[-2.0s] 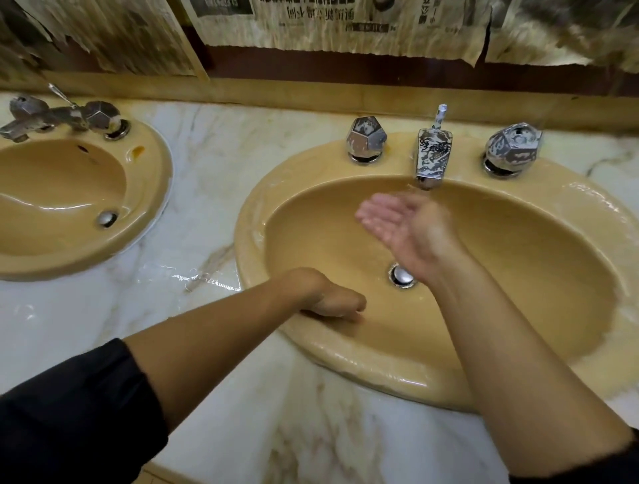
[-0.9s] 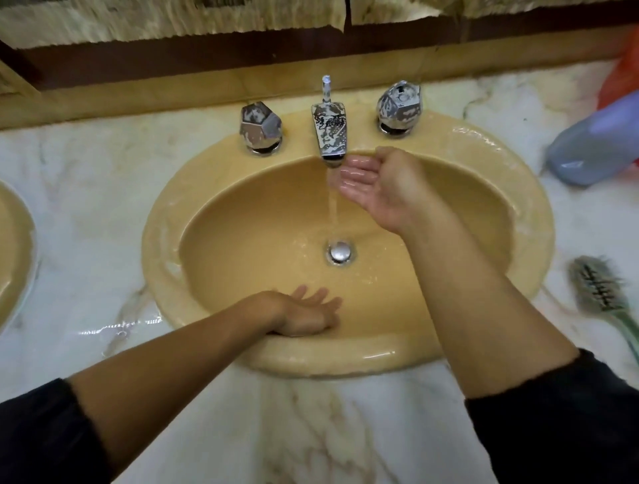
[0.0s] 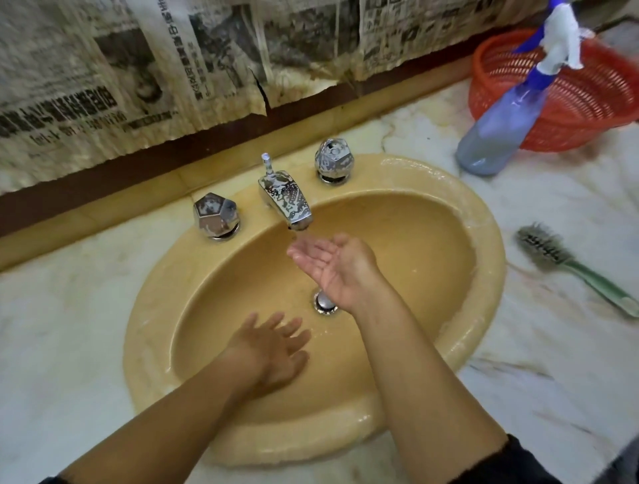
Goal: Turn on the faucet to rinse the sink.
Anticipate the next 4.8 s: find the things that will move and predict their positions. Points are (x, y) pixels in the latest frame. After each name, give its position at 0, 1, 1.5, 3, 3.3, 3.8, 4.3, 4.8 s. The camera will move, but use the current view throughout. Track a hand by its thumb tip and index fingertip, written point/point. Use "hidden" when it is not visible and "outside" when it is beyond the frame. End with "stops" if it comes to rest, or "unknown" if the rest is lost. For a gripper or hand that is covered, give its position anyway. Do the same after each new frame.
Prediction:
left hand: (309, 350)/(312, 327) (315, 338)/(317, 321) (321, 324)/(315, 314) (371, 332)/(352, 357) (451, 283)/(425, 281) (343, 369)/(308, 356) (354, 376)/(349, 362) (372, 364)/(375, 349)
right hand: (329, 239)/(301, 244) (331, 231)/(308, 234) (321, 229)/(301, 241) (385, 266)/(397, 288) (369, 201)/(375, 222) (360, 287)/(367, 309) (291, 239)/(276, 249) (321, 213)/(303, 227)

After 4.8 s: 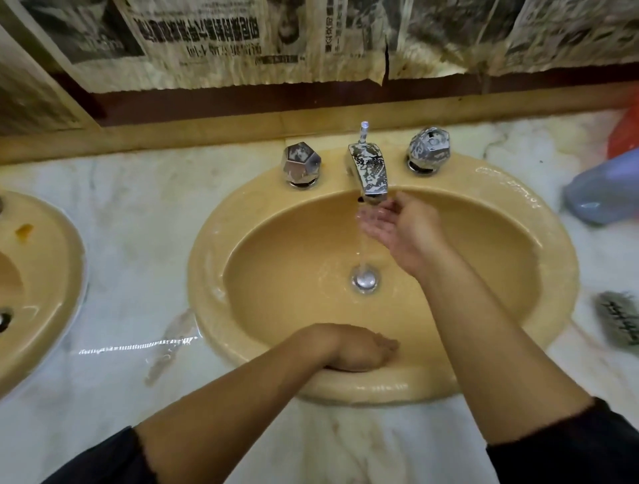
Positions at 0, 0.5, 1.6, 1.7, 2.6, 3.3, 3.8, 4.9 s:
left hand: (386, 350)/(393, 340) (319, 274)/(327, 252) (489, 323)/(464, 302) (442, 325)/(427, 305) (319, 174)/(349, 171) (337, 157)/(350, 149) (371, 121)/(381, 139) (369, 154)/(369, 146)
right hand: (395, 195)/(373, 203) (385, 222)/(361, 223) (566, 203)/(535, 210) (514, 205)/(486, 215) (397, 150)/(381, 170) (400, 197)/(382, 201) (407, 52)/(380, 63) (416, 75)/(384, 100)

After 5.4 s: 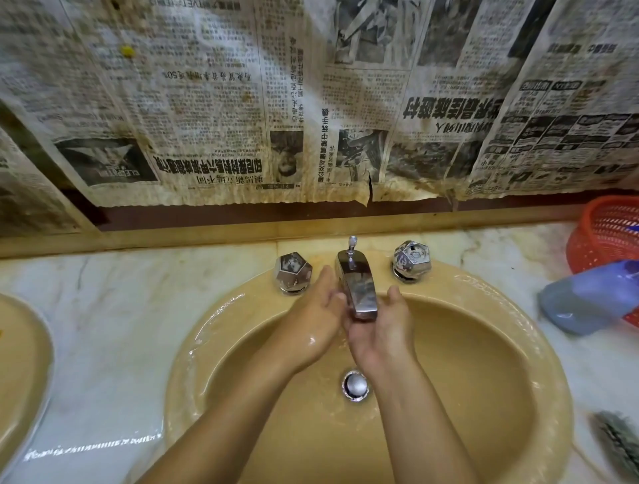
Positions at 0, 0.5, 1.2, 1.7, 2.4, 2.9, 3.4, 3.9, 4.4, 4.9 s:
left hand: (345, 288)/(349, 265) (315, 264)/(324, 259) (355, 254)/(350, 242) (255, 256)/(271, 248) (268, 260)/(289, 253) (289, 255)/(302, 245) (304, 247)/(321, 263) (301, 248)/(315, 255) (268, 271)/(283, 263) (275, 292)/(275, 261)
right hand: (391, 284)/(350, 284) (396, 314)/(363, 312) (422, 262)/(393, 265) (383, 325)/(365, 310) (328, 300)/(319, 290) (364, 328)/(358, 313) (356, 328)/(344, 318) (325, 306)/(314, 299) (323, 307)/(314, 298) (305, 307)/(292, 298)

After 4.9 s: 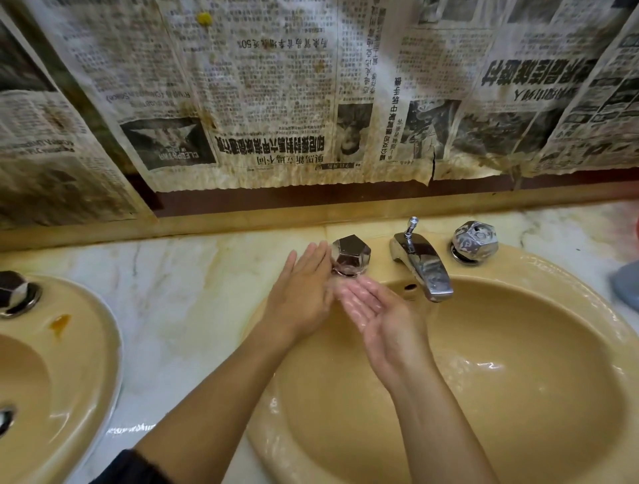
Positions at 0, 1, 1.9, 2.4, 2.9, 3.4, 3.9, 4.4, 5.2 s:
left hand: (332, 276)/(328, 244) (265, 343)/(281, 317) (271, 366)/(262, 328) (284, 450)/(268, 402) outside/(384, 446) outside/(419, 450) outside/(342, 474) outside/(535, 464) outside/(489, 447)
right hand: (370, 290)/(355, 281) (373, 292)/(360, 283) (365, 344)/(344, 351) (357, 387)/(340, 403) (443, 310)/(427, 304) (464, 334)/(436, 346) (414, 343)/(393, 355) (452, 288)/(443, 298) (433, 298)/(423, 311)

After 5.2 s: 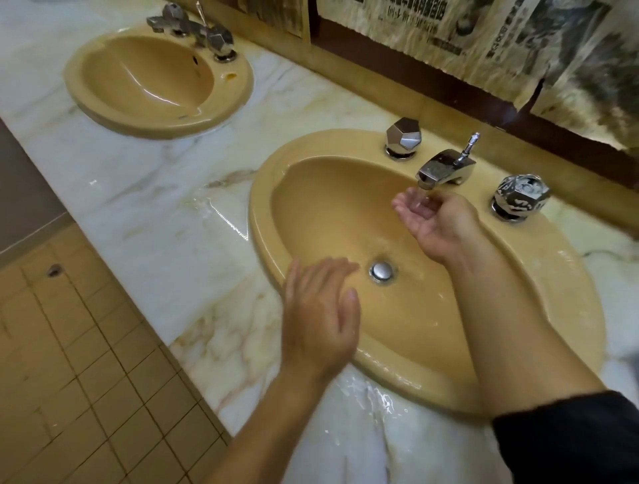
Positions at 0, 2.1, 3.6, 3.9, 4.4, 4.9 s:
left hand: (345, 286)/(356, 267) (549, 356)/(522, 309) (448, 324)/(455, 277) (561, 382)/(521, 324) (565, 197)/(580, 188) (440, 154)/(455, 153)
right hand: (428, 195)/(409, 193) outside/(618, 353) (487, 300)/(461, 295) (637, 335)/(593, 343) (600, 339)/(563, 313) (432, 199)/(424, 190)

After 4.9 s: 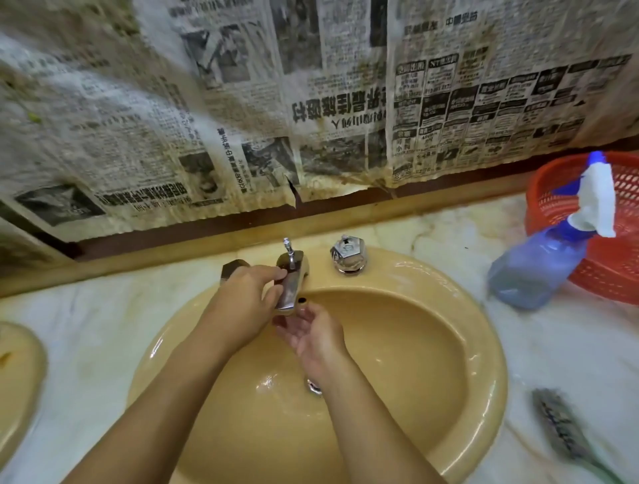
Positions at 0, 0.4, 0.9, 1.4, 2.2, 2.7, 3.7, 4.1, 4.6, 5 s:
left hand: (276, 283)/(285, 268) (276, 275)/(287, 268) (279, 267)/(283, 280) (284, 273)/(282, 287) (339, 294)/(328, 246) (284, 276)/(294, 270) (308, 256)/(315, 252) (299, 247)/(317, 251) (363, 234)/(363, 241) (347, 278)/(369, 259)
right hand: (302, 308)/(290, 310) (315, 319)/(299, 315) (322, 312)/(296, 316) (329, 268)/(315, 268) (419, 314)/(396, 309) (318, 303)/(297, 313) (348, 297)/(326, 304) (304, 312)/(296, 314) (411, 236)/(392, 231) (411, 306)/(388, 306)

